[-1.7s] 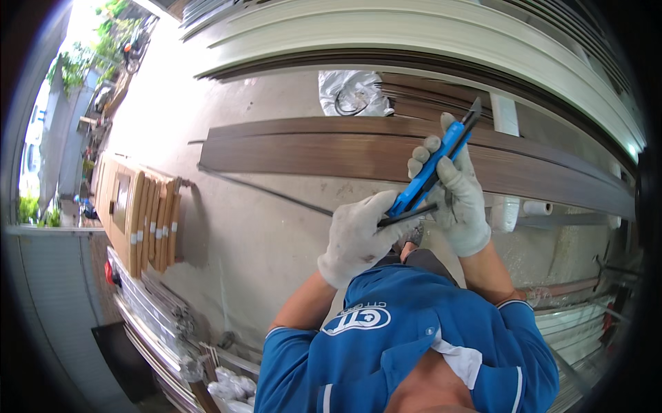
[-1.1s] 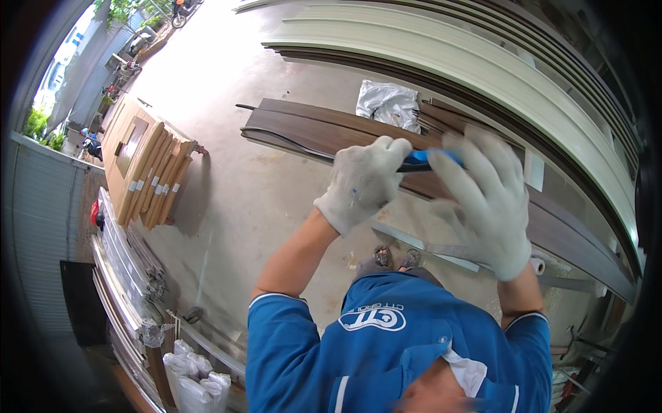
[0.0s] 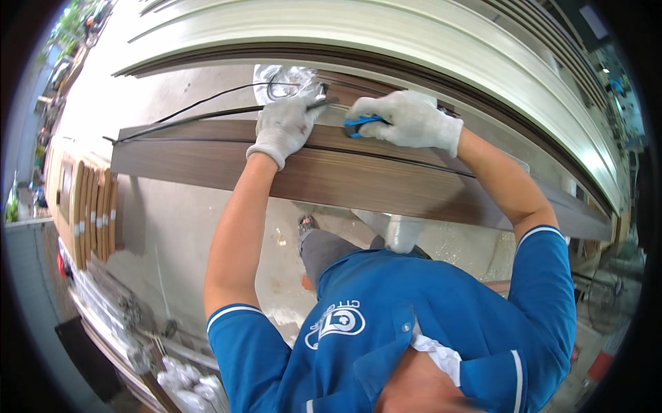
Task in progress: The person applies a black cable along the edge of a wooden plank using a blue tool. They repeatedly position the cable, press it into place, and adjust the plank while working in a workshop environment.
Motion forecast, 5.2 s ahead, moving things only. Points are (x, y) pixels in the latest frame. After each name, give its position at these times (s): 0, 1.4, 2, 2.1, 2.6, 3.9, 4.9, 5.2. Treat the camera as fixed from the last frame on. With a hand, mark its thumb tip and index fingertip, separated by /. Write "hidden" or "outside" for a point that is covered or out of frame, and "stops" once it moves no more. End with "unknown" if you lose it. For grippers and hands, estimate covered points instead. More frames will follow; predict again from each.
blue utility knife: (378, 122) (492, 169) (454, 158) (490, 167) (370, 128) (497, 143) hidden hidden
long black rubber cable: (202, 117) (226, 114) (215, 116) (214, 115) (197, 116) (270, 98) stops
brown plank with cream underside: (378, 29) (378, 29) (378, 29) (378, 29) (378, 29) (409, 60) (407, 167) (405, 181)
left hand: (322, 106)/(306, 108) (299, 109)/(273, 128) (302, 105)/(276, 118) (306, 106)/(279, 118) (311, 110)/(298, 115) (126, 47)/(126, 54) (142, 36)/(145, 41) (143, 39)/(148, 42)
right hand: (362, 132)/(353, 119) (488, 178)/(480, 165) (454, 171)/(442, 154) (487, 179)/(478, 162) (362, 144)/(349, 130) (524, 122)/(516, 124) (516, 159)/(511, 145) (507, 170)/(496, 157)

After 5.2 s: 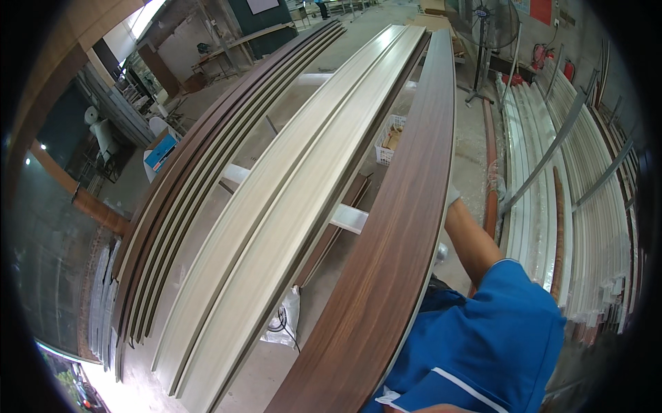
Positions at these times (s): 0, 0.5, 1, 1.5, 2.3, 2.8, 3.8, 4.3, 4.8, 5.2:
blue utility knife: hidden (464, 166) (459, 146) (461, 137) (486, 192) (512, 162) (505, 80) (484, 46) (502, 28) (472, 11)
long black rubber cable: (284, 328) (284, 328) (284, 328) (284, 328) (253, 390) (377, 130) (404, 26) (428, 26) (448, 27) (462, 28)
brown plank with cream underside: (398, 237) (372, 309) (338, 375) (339, 365) (404, 117) stops
left hand: (185, 389)/(187, 389) outside outside outside (168, 407)/(165, 399) (357, 86)/(347, 83) (407, 28)/(405, 31) outside unknown
right hand: (406, 160)/(396, 167) (457, 143)/(457, 153) (444, 128)/(443, 134) (445, 121)/(447, 129) (474, 180)/(477, 184) (506, 165)/(507, 167) (500, 81)/(500, 83) (479, 47)/(479, 49) (496, 25)/(495, 26) (468, 11)/(466, 11)

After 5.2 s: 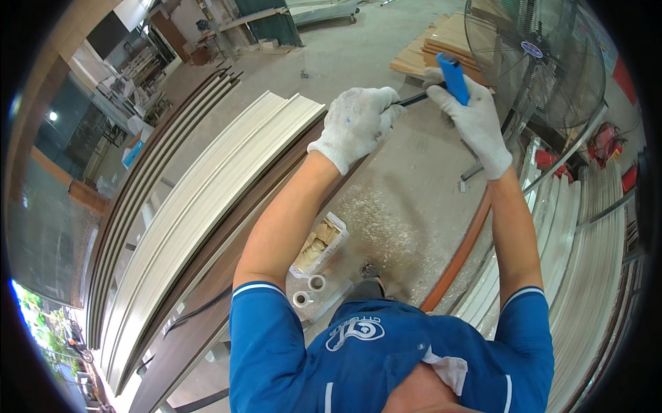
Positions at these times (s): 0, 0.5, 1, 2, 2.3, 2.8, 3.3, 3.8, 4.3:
blue utility knife: (454, 83) (374, 89) (374, 102) (374, 105) (371, 103) (369, 104) (370, 105) (365, 94) (351, 101)
long black rubber cable: (207, 304) (271, 213) (261, 233) (268, 224) (273, 222) (277, 215) (279, 211) (275, 210) (258, 231)
brown plank with cream underside: (215, 294) (215, 294) (215, 294) (282, 205) (283, 208) (290, 210) (285, 220) (273, 236) (273, 236)
left hand: (399, 108)/(391, 106) (327, 139)/(326, 133) (332, 146)/(331, 141) (367, 168)/(336, 138) (370, 163)/(340, 136) (379, 157)/(346, 128) (378, 153)/(350, 123) (370, 142)/(346, 129) (342, 162)/(319, 155)
right hand: (430, 88)/(430, 80) (367, 100)/(370, 99) (369, 114)/(370, 116) (371, 115)/(373, 118) (369, 113)/(370, 117) (369, 116)/(370, 118) (369, 116)/(370, 119) (364, 97)/(360, 101) (352, 112)/(345, 107)

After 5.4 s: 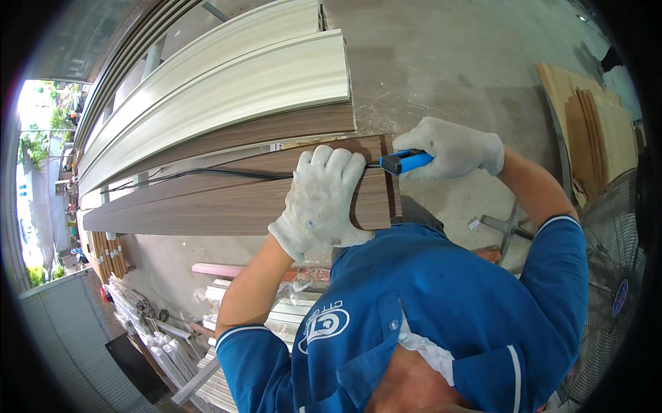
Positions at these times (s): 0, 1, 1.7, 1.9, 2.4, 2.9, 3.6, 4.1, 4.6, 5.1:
blue utility knife: (411, 161) (421, 161) (405, 148) (412, 159) (410, 189) (414, 146) (348, 154) (349, 157) (335, 163) (260, 176)
long black rubber cable: (248, 174) (248, 183) (268, 184) (270, 183) (269, 184) (276, 185) (239, 173) (206, 185) (216, 186) (197, 191)
brown plank with cream underside: (233, 201) (230, 211) (227, 213) (219, 210) (205, 207) (217, 204) (229, 200) stops
left hand: (371, 232)/(360, 161) (376, 253)/(353, 177) (380, 238)/(380, 173) (377, 238)/(381, 174) (373, 236)/(380, 175) (352, 241)/(312, 192) (205, 177)/(209, 164) (160, 202)/(163, 200) (158, 197)/(157, 195) (154, 200)/(153, 198)
right hand: (410, 179)/(408, 167) (411, 183)/(415, 172) (424, 178)/(413, 171) (417, 188)/(410, 178) (403, 211)/(396, 198) (406, 157)/(403, 140) (338, 169)/(347, 150) (341, 171)/(337, 152) (329, 179)/(322, 160) (257, 191)/(252, 176)

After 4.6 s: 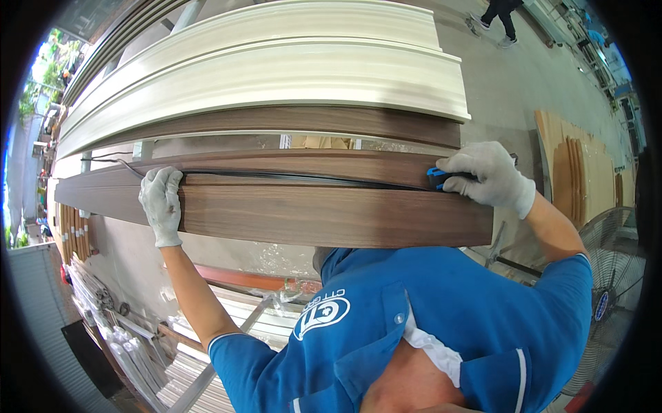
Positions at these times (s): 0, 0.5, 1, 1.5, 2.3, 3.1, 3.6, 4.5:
blue utility knife: (455, 176) (378, 172) (237, 165) (327, 172) (228, 167) (131, 170) (173, 170) (172, 172)
long black rubber cable: (259, 174) (236, 175) (193, 168) (195, 174) (166, 176) (127, 178) (141, 173) (143, 177)
left hand: (177, 174)/(174, 171) (171, 175)/(169, 174) (170, 173)/(170, 174) (174, 177)/(173, 177) (103, 180)/(104, 179) (109, 179)/(109, 186) stops
right hand: (445, 189)/(441, 170) (367, 188)/(363, 170) (229, 181)/(233, 165) (312, 182)/(305, 165) (224, 182)/(220, 164) (127, 181)/(131, 171) (170, 179)/(170, 167) (169, 182)/(170, 169)

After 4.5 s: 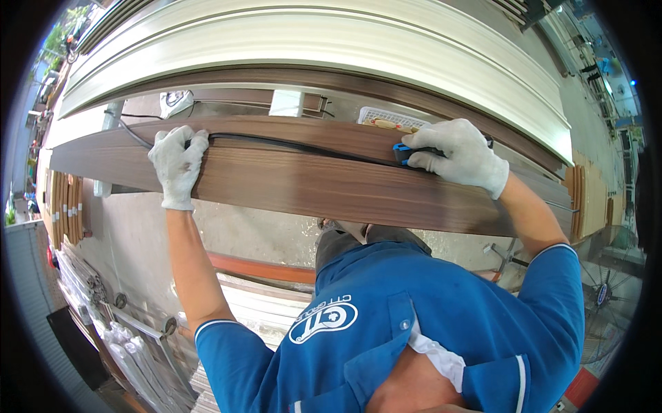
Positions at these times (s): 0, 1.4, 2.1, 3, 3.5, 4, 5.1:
blue utility knife: (424, 153) (399, 149) (405, 122) (421, 156) (497, 177) (433, 157) (252, 128)
long black rubber cable: (279, 142) (248, 140) (274, 145) (294, 156) (313, 164) (290, 153) (228, 142)
left hand: (204, 132)/(191, 148) (209, 135)/(197, 150) (208, 137)/(197, 151) (197, 139)/(185, 152) (192, 139)/(180, 153) (199, 138)/(188, 152) (208, 135)/(201, 148)
right hand: (412, 164)/(410, 147) (386, 159)/(383, 146) (394, 130)/(387, 116) (416, 169)/(412, 151) (488, 189)/(485, 170) (425, 168)/(422, 150) (246, 139)/(255, 128)

